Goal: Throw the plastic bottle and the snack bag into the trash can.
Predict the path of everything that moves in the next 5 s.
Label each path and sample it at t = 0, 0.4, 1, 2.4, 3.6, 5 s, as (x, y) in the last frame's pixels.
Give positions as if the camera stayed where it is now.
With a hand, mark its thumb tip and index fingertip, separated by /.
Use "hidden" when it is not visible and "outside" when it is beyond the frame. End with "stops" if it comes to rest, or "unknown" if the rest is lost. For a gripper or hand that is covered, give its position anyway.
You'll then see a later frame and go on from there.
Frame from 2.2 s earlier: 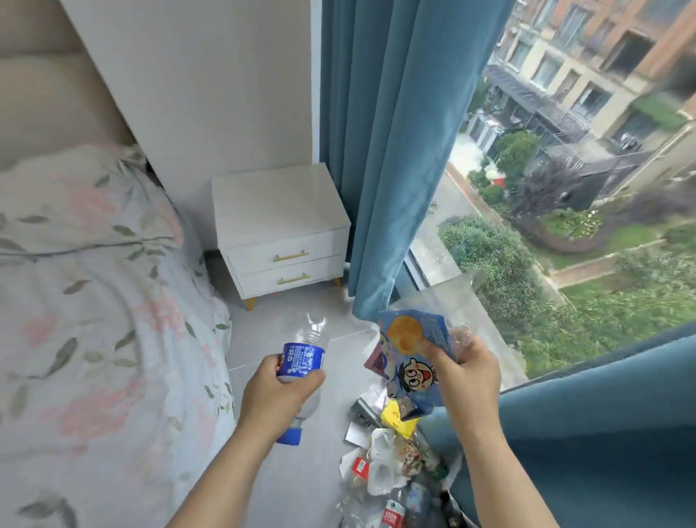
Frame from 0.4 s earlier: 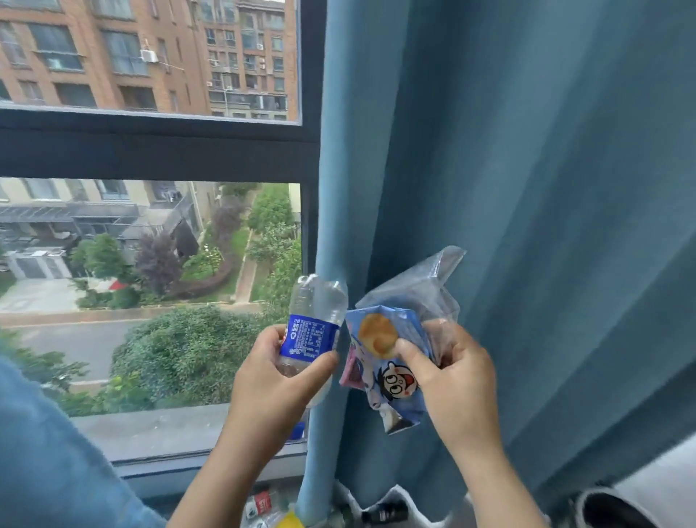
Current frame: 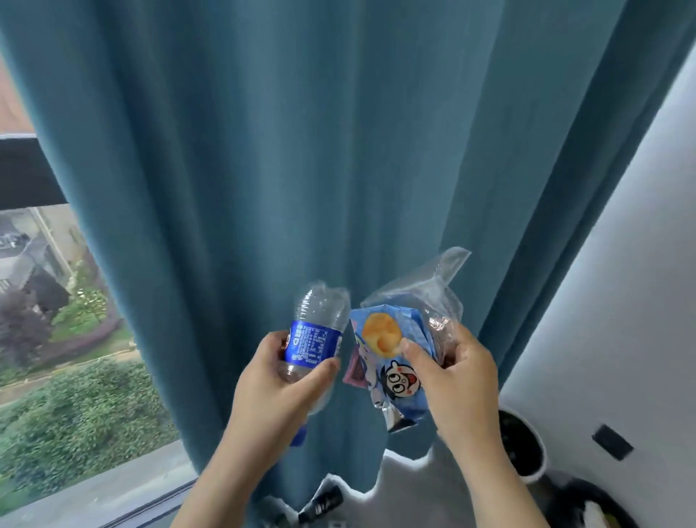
clear plastic bottle with blue label: (311, 354) (435, 367) (523, 388) (547, 385) (500, 455) (521, 474)
blue snack bag bunched with clear and pink wrappers: (397, 354) (564, 387) (633, 395) (658, 353) (631, 492) (649, 518)
left hand: (336, 365)/(319, 349) (486, 376)/(465, 357) (568, 384)/(545, 365) (589, 353)/(571, 349) (530, 433)/(513, 424) (589, 524)/(602, 518)
right hand: (398, 343)/(409, 331) (547, 378)/(563, 378) (636, 406)/(653, 409) (662, 368)/(671, 373) (633, 495)/(642, 503) outside

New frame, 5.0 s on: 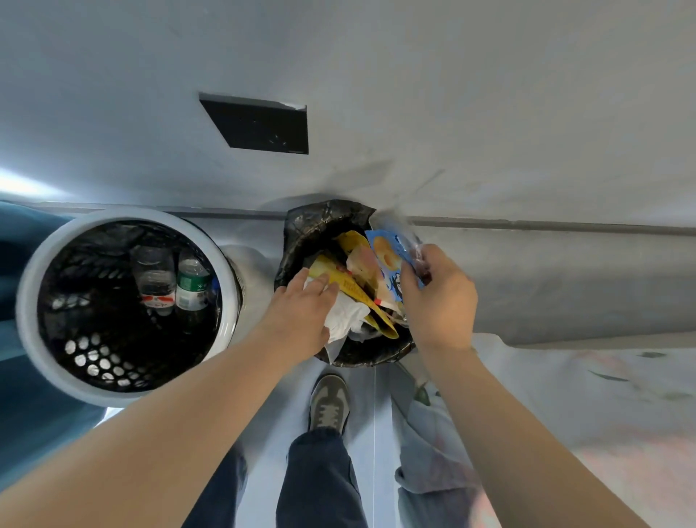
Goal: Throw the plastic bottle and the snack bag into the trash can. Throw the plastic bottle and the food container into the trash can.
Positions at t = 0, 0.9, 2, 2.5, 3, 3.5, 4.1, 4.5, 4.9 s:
blue snack bag bunched with clear and pink wrappers: (394, 261) (373, 276) hidden hidden hidden hidden hidden hidden hidden
left hand: (326, 323)/(336, 274) (303, 320)/(306, 293) unknown
right hand: (410, 263)/(415, 270) (379, 304)/(377, 284) unknown

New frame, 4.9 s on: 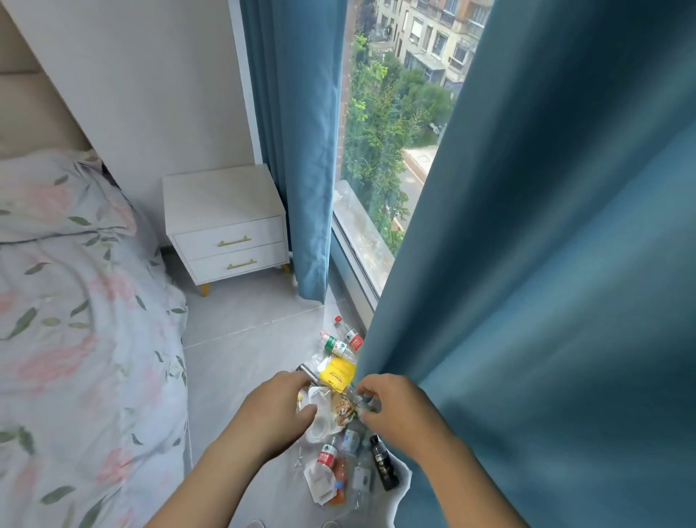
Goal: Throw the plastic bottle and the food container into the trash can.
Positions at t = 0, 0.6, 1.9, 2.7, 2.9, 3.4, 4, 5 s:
clear bottle with red label and yellow cap: (300, 425) (300, 425) (300, 425) (288, 443) stops
white two-cup plastic food container with wrapper: (320, 414) (320, 414) (320, 414) (314, 420) (311, 422) (311, 420) (319, 416) (321, 428)
left hand: (315, 395)/(317, 374) (290, 409)/(289, 405) (297, 434)/(291, 423) (300, 442)/(300, 422) stops
right hand: (367, 407)/(354, 387) (329, 409)/(326, 402) (321, 429)/(323, 412) (312, 430)/(313, 413) (315, 415)/(317, 412) (310, 425)/(326, 409) (326, 422)/(328, 418) (327, 431)/(335, 420)

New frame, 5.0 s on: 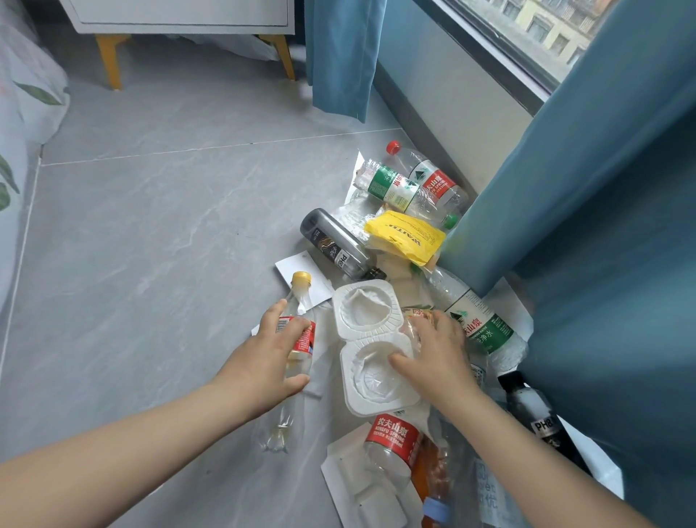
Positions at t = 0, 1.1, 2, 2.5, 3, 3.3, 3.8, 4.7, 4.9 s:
clear bottle with red label and yellow cap: (290, 357) (294, 315) hidden hidden hidden hidden hidden hidden hidden
white two-cup plastic food container with wrapper: (374, 345) (382, 284) hidden hidden hidden hidden hidden hidden hidden
left hand: (309, 372)/(311, 320) (310, 329)/(276, 253) unknown
right hand: (392, 353)/(408, 328) (408, 293)/(430, 223) unknown

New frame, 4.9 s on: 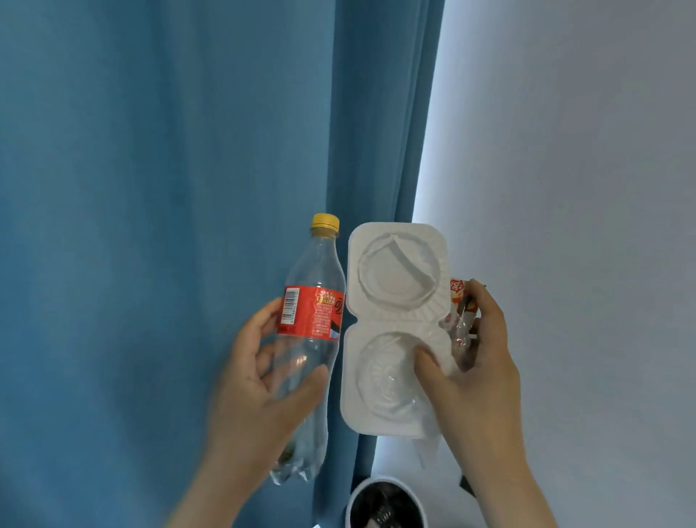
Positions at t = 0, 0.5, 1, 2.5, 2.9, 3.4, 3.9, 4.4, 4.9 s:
clear bottle with red label and yellow cap: (307, 348) (383, 350) (419, 387) outside outside stops
white two-cup plastic food container with wrapper: (397, 327) (447, 346) (479, 377) outside outside outside outside outside outside
left hand: (336, 372)/(298, 308) (390, 359)/(377, 306) (432, 381)/(422, 340) (398, 520)/(386, 514) (403, 524)/(393, 515) outside outside outside outside
right hand: (407, 340)/(459, 277) (462, 367)/(493, 319) (493, 392)/(523, 357) outside/(481, 523) outside outside outside outside outside

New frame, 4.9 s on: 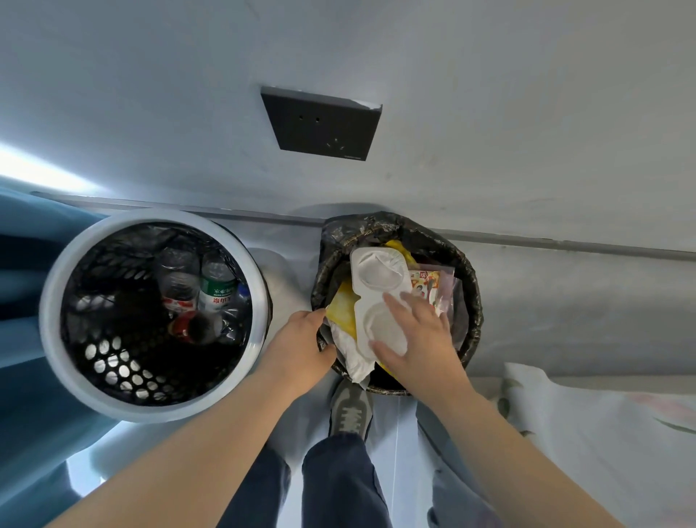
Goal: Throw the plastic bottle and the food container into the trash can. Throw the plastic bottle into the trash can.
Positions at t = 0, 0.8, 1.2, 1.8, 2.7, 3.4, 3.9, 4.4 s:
white two-cup plastic food container with wrapper: (382, 299) (376, 301) (378, 322) (378, 322) hidden hidden hidden hidden
left hand: (333, 336)/(327, 298) (324, 344)/(322, 315) (276, 417)/(285, 355) unknown
right hand: (371, 336)/(386, 286) (368, 351)/(373, 298) (400, 410)/(389, 344) unknown

